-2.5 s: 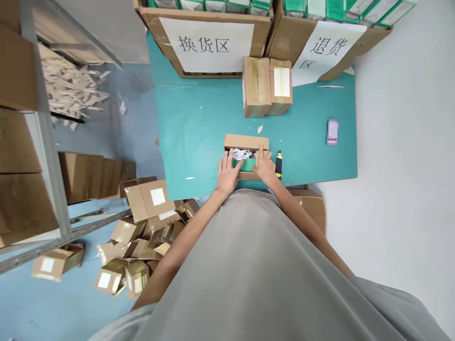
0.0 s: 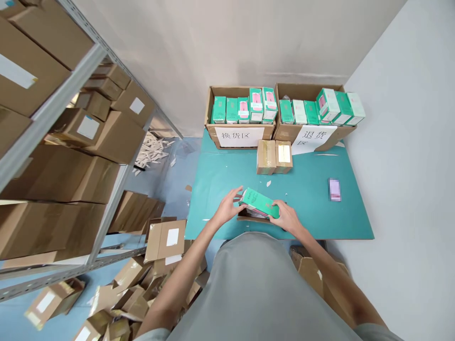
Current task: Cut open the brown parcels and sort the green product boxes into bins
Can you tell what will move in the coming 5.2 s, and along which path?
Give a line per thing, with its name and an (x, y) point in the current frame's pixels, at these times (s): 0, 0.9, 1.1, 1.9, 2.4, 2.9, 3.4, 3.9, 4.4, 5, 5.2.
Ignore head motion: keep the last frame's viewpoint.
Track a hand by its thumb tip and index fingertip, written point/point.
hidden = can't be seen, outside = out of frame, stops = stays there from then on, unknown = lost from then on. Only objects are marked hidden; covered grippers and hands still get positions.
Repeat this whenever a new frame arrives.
green product box with pink picture: (259, 203) (246, 179) (239, 178) (250, 189) (246, 191) (247, 192) (249, 189) (232, 191) (232, 199) (253, 196) (260, 195)
left hand: (245, 206)/(243, 188) (244, 192)/(233, 180) (240, 191)/(220, 176) unknown
right hand: (271, 216)/(270, 206) (253, 197)/(259, 189) (254, 193)/(261, 183) (248, 166)/(248, 163) (242, 172)/(245, 166) (254, 173)/(255, 166) (255, 175)/(259, 165) (241, 178)/(249, 170) (234, 186)/(240, 177) (263, 185)/(263, 174) (273, 184)/(272, 174)

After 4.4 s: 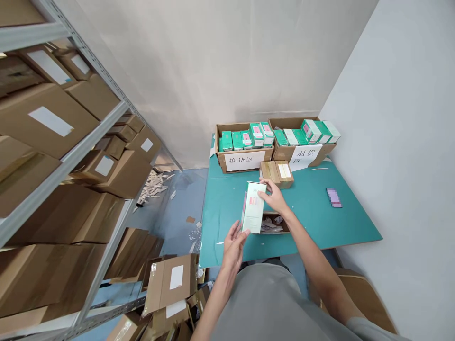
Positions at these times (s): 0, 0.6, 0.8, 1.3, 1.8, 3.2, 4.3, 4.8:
green product box with pink picture: (253, 207) (272, 203) (278, 201) (282, 201) (283, 200) (279, 200) (285, 196) (271, 210)
left hand: (248, 230)/(238, 220) (264, 225)/(255, 218) (273, 222)/(256, 214) (280, 222)/(269, 217) (285, 219)/(272, 219) (265, 213)/(263, 214) (281, 215)/(271, 212) (275, 188)/(264, 183)
right hand: (256, 193)/(259, 186) (279, 189)/(276, 182) (287, 188)/(284, 181) (286, 185)/(280, 179) (284, 186)/(280, 179) (288, 189)/(283, 181) (297, 183)/(290, 179) (275, 211)/(271, 223)

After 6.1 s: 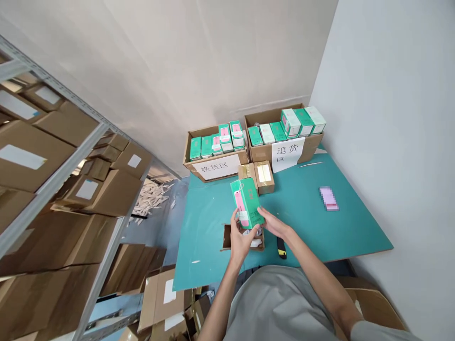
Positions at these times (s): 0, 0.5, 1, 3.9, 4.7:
opened brown cardboard parcel: (243, 239) (243, 239) (243, 239) outside hidden
green product box with pink picture: (247, 203) (267, 155) (280, 124) stops
left hand: (258, 224)/(238, 209) (269, 170)/(262, 161) (284, 149)/(287, 141) outside (207, 340)/(206, 328)
right hand: (255, 207)/(247, 205) (269, 166)/(269, 159) unknown

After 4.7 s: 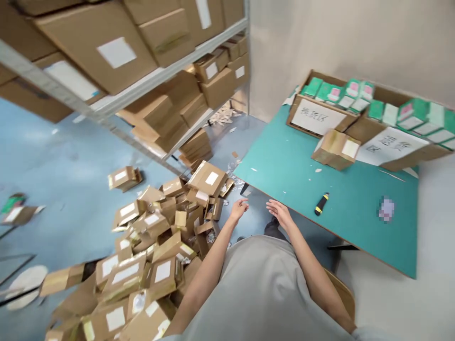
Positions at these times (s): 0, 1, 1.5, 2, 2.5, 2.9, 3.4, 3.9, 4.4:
taped brown parcel with white labels: (346, 152) (346, 148) (350, 159) (305, 179) (298, 188) (301, 182) (298, 184) (301, 182) (297, 183)
left hand: (249, 205)/(249, 200) (321, 175)/(320, 171) (321, 177)/(318, 174) (295, 179)/(290, 166) (287, 193)/(282, 181) (288, 180)/(285, 182) (283, 191)/(283, 190) (287, 175)/(284, 176) (284, 187)/(283, 182)
right hand: (270, 202)/(269, 201) (334, 149)/(346, 154) (346, 168)/(358, 168) (315, 198)/(316, 181) (309, 203)/(314, 192) (316, 190)/(313, 191) (314, 198)/(311, 196) (317, 184)/(315, 188) (311, 195)/(309, 191)

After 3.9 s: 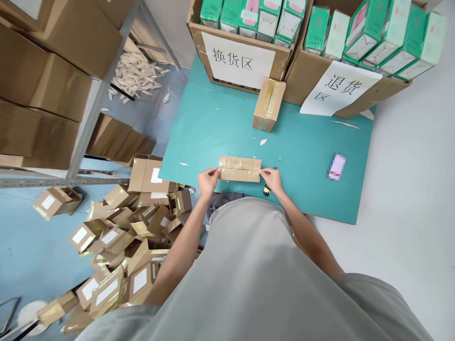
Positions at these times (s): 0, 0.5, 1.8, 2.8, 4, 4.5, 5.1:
taped brown parcel with white labels: (240, 170) (238, 170) (235, 166) (254, 167) (209, 171) (219, 169) (235, 159)
left hand: (219, 168)/(218, 168) (223, 180)/(223, 172) (217, 166)/(218, 169) (265, 180)/(264, 170) unknown
right hand: (257, 168)/(257, 172) (255, 181)/(255, 174) (256, 162)/(257, 167) (275, 165)/(275, 169) (197, 179)/(195, 177) (216, 171)/(218, 169) (256, 163)/(258, 163)

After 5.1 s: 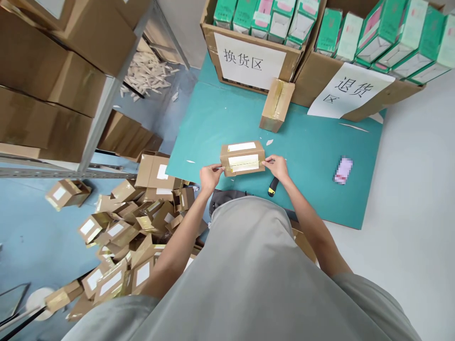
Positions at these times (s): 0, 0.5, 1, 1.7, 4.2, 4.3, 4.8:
taped brown parcel with white labels: (242, 158) (244, 168) (244, 164) (240, 158) (205, 177) stops
left hand: (223, 168)/(223, 167) (230, 186)/(229, 181) (224, 169)/(224, 167) (223, 143)/(222, 148) (322, 182)/(321, 180) (320, 178)/(319, 179) (317, 178)/(317, 179)
right hand: (262, 163)/(263, 164) (262, 181)/(261, 180) (263, 168)/(261, 170) (259, 145)/(262, 147) (307, 179)/(314, 176) (305, 180)/(311, 179) (304, 179)/(306, 180)

